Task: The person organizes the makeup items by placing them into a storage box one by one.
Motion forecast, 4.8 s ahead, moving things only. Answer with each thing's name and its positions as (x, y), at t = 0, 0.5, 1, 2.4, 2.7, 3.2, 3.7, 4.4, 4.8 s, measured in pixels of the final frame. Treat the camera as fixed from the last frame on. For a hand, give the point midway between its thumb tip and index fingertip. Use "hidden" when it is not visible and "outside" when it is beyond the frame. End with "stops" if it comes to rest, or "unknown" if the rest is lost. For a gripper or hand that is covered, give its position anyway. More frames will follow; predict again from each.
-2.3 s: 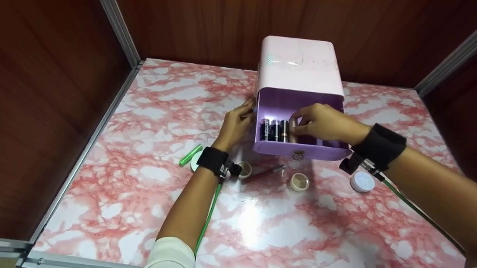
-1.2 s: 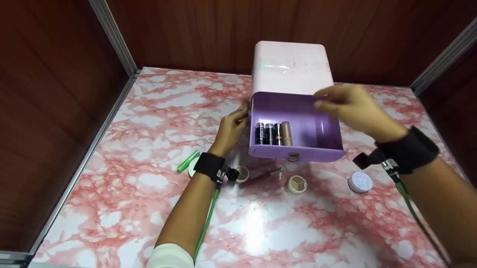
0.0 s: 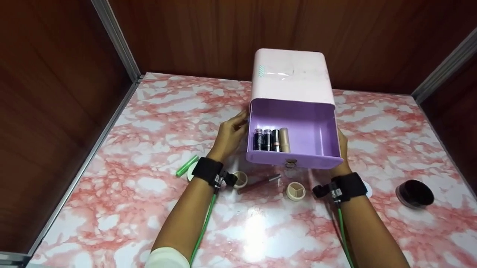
green lip balm tube: (187, 165) (187, 165) hidden (189, 163) (191, 154) (218, 122) (250, 116) (305, 126) (300, 143)
left hand: (253, 115) (252, 114) (236, 111) (189, 161) (195, 149) (221, 110) (258, 104) (315, 128) (310, 147)

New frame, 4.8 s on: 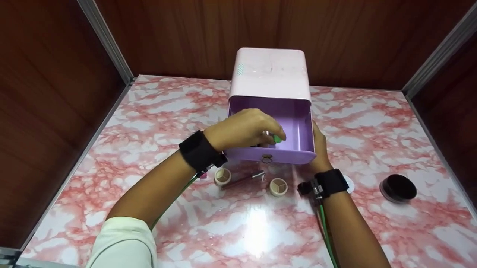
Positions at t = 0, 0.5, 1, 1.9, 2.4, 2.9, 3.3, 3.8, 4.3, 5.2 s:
pink lip balm tube: (203, 176) (203, 176) (203, 176) (203, 176) (203, 176) (203, 176) (200, 168) (204, 163) (202, 149) (230, 105)
left hand: (283, 142) (279, 145) (274, 146) (259, 129) (218, 131) (211, 151) (212, 156) (215, 160) (212, 145) (236, 98)

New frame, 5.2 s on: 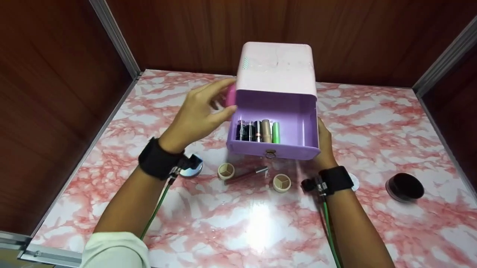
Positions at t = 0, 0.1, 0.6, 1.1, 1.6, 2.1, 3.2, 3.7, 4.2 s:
pink lip balm tube: (231, 95) (242, 95) (283, 105) (300, 120) (295, 126) (293, 128) (287, 134) stops
left hand: (240, 92) (251, 91) (293, 100) (311, 115) (304, 123) (300, 128) (290, 136) (292, 129) (288, 127)

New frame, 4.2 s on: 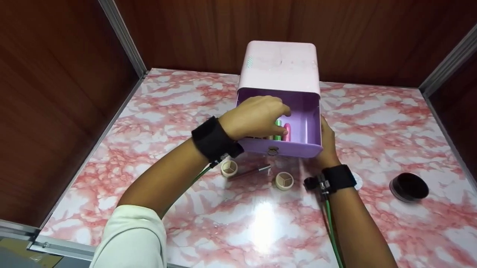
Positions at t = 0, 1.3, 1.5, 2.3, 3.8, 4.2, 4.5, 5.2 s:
slim red lip pencil with silver cap: (250, 173) hidden hidden (260, 169) (275, 184) (279, 153) (283, 122) (289, 120)
left hand: (291, 125) (277, 169) (272, 176) (262, 167) (287, 181) (289, 151) (293, 116) (302, 115)

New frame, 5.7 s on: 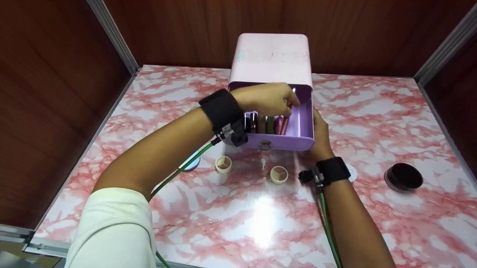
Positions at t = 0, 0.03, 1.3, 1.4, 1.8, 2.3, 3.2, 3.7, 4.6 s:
slim red lip pencil with silver cap: (288, 115) (288, 116) (287, 128) (287, 129) (287, 128) (284, 116) stops
left hand: (297, 110) (297, 110) (288, 122) (288, 122) (293, 119) (291, 108) (232, 125) (228, 134) (229, 143)
right hand: (299, 114) (299, 113) (302, 111) (302, 112) (302, 113) (300, 113) (298, 116) (307, 112) (312, 147)

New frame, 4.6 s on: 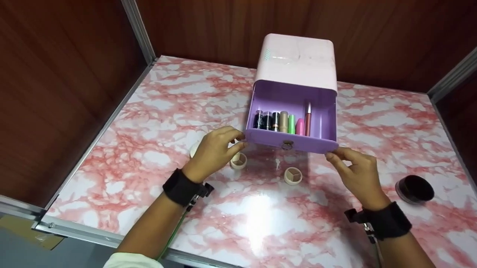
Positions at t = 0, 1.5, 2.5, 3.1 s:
purple drawer with ring pull: (292, 120) (293, 110) (293, 98) (294, 94)
left hand: (250, 139) (250, 122) (254, 102) (255, 96)
right hand: (332, 151) (331, 136) (329, 113) (329, 108)

